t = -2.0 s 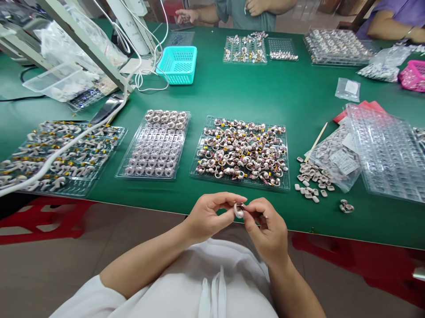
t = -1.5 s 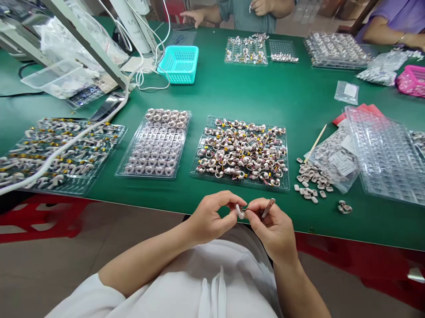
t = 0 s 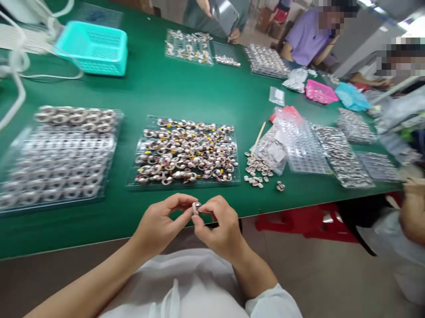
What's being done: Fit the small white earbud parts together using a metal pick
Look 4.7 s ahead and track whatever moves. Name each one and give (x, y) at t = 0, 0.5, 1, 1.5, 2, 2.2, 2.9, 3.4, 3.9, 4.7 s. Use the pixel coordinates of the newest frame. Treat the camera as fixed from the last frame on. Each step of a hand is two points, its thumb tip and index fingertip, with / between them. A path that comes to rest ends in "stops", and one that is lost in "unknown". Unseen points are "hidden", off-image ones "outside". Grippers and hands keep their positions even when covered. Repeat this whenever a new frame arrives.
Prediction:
metal tweezers: (255, 208) (278, 208) (301, 186) (247, 187) (241, 183) (244, 183) (210, 201) (213, 206) stops
white earbud with yellow tab: (196, 208) (258, 204) (292, 182) (289, 185) stops
white earbud with yellow tab: hidden hidden hidden hidden (231, 177) (234, 177) (193, 213) (198, 216) (202, 212) (197, 211)
left hand: (198, 209)/(198, 204) (227, 216)/(234, 206) (203, 200)/(208, 195) (186, 198)/(191, 195) (185, 199)/(191, 198) (186, 199)/(191, 198) (184, 216)/(193, 207) (191, 216)/(195, 213) (197, 211)/(201, 205) (194, 212)/(197, 205)
right hand: (202, 218)/(202, 213) (267, 207)/(267, 208) (296, 180)/(297, 182) (242, 186)/(239, 181) (231, 181)/(230, 181) (235, 180)/(236, 182) (203, 208)/(201, 210) (206, 211)/(204, 213) (208, 210)/(204, 209) (205, 209)/(201, 208)

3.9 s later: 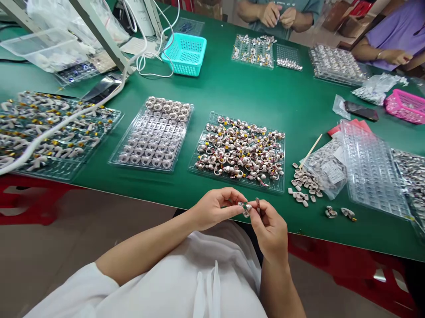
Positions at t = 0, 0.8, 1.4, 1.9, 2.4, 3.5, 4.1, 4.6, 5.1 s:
metal tweezers: (258, 208) (256, 206) (255, 213) (256, 208) (255, 210) (255, 217) (255, 212) stops

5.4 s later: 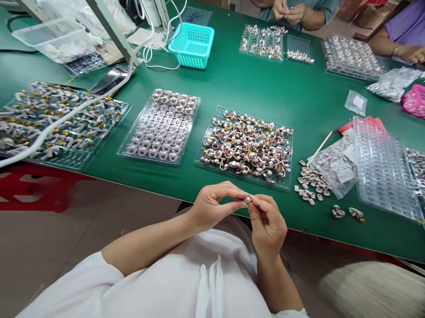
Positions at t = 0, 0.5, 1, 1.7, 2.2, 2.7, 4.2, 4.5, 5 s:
metal tweezers: (259, 208) (260, 214) (258, 221) (262, 213) hidden hidden (256, 206) (262, 202) (261, 201)
white earbud with yellow tab: (247, 201) (245, 204) (241, 216) (246, 211) (246, 213) (246, 196) (245, 200) stops
left hand: (246, 206)/(250, 199) (246, 207)/(245, 200) (242, 224)/(240, 209) (244, 213)/(244, 205) (250, 213)/(246, 205) (253, 198)/(251, 193) (245, 200)/(252, 197) (245, 199)/(251, 196) (249, 199)/(248, 198)
right hand: (251, 207)/(250, 201) (249, 210)/(247, 206) (244, 220)/(242, 215) (253, 213)/(248, 207) (255, 213)/(247, 206) (250, 206)/(257, 200) (252, 204)/(249, 200) (252, 202)/(250, 202) (248, 202)/(249, 200)

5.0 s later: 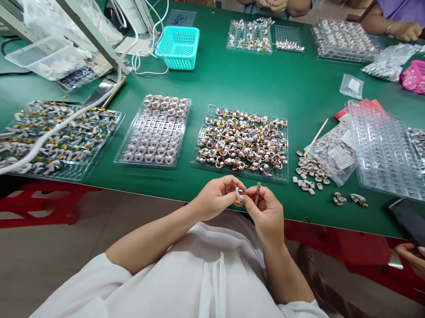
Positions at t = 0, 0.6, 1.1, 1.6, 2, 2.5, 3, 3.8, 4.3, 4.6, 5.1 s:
metal tweezers: (257, 194) (256, 194) (257, 193) (254, 194) (250, 203) (249, 204) (253, 197) (252, 188) (249, 190) (248, 192) (253, 207)
left hand: (245, 193)/(244, 192) (244, 195)/(248, 192) (244, 194)/(246, 190) (245, 193)/(245, 193) (242, 198)/(241, 196) (239, 203)/(239, 197) (244, 198)/(245, 196) (240, 198)/(239, 193) (236, 197)/(238, 195) (236, 199)/(239, 196) (238, 199)/(234, 193)
right hand: (244, 197)/(245, 195) (246, 198)/(245, 198) (246, 197)/(245, 195) (245, 199)/(243, 196) (241, 204)/(237, 202) (241, 205)/(236, 204) (243, 201)/(242, 202) (241, 194)/(242, 195) (240, 195)/(240, 196) (240, 196)/(239, 198) (242, 203)/(235, 200)

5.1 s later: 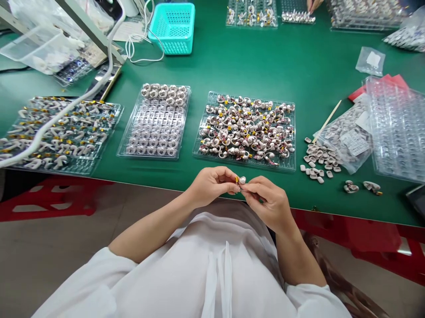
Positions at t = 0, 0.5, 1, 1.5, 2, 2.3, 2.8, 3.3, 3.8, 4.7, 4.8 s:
metal tweezers: (259, 197) (268, 195) (279, 193) (291, 190) (298, 204) (286, 206) (282, 204) (279, 210) (284, 199) (262, 185) (263, 184)
white earbud with yellow tab: (241, 181) (243, 185) (238, 191) (237, 185) (239, 183) (240, 185) (240, 186) (239, 186) (240, 189) (244, 188) (244, 188)
left hand: (243, 189)/(238, 183) (239, 186)/(241, 183) (240, 187)/(241, 188) (243, 184)/(243, 182) (241, 185)/(241, 181) (239, 187)/(243, 182) (239, 185)/(244, 181) (239, 184)/(246, 181) (239, 189)/(245, 188) (242, 185)/(250, 179) (243, 186)/(251, 180)
right hand: (247, 193)/(240, 190) (249, 195)/(243, 193) (247, 199)/(237, 196) (278, 188)/(269, 176) (277, 197)/(277, 191) (268, 201)/(269, 194) (263, 199)/(264, 193) (261, 205)/(260, 200) (278, 198)/(267, 196) (246, 186)/(246, 185) (246, 186)/(247, 186)

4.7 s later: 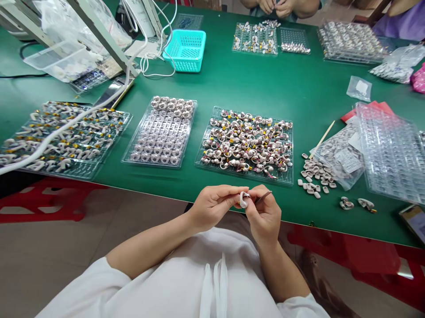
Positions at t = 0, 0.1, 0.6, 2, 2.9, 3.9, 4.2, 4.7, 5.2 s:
metal tweezers: (261, 198) (262, 197) (262, 200) (250, 206) (258, 194) (261, 199) (261, 199) (261, 194) (258, 198)
white earbud with yellow tab: (244, 200) (244, 200) (242, 204) (241, 187) (239, 197) (243, 201) (244, 202) (244, 201) (241, 204)
left hand: (243, 197)/(250, 192) (243, 198)/(251, 192) (243, 202)/(252, 198) (245, 187)/(243, 183) (240, 196)/(243, 189) (243, 198)/(249, 194) (243, 199)/(248, 194) (243, 201)/(248, 196) (241, 204)/(245, 201)

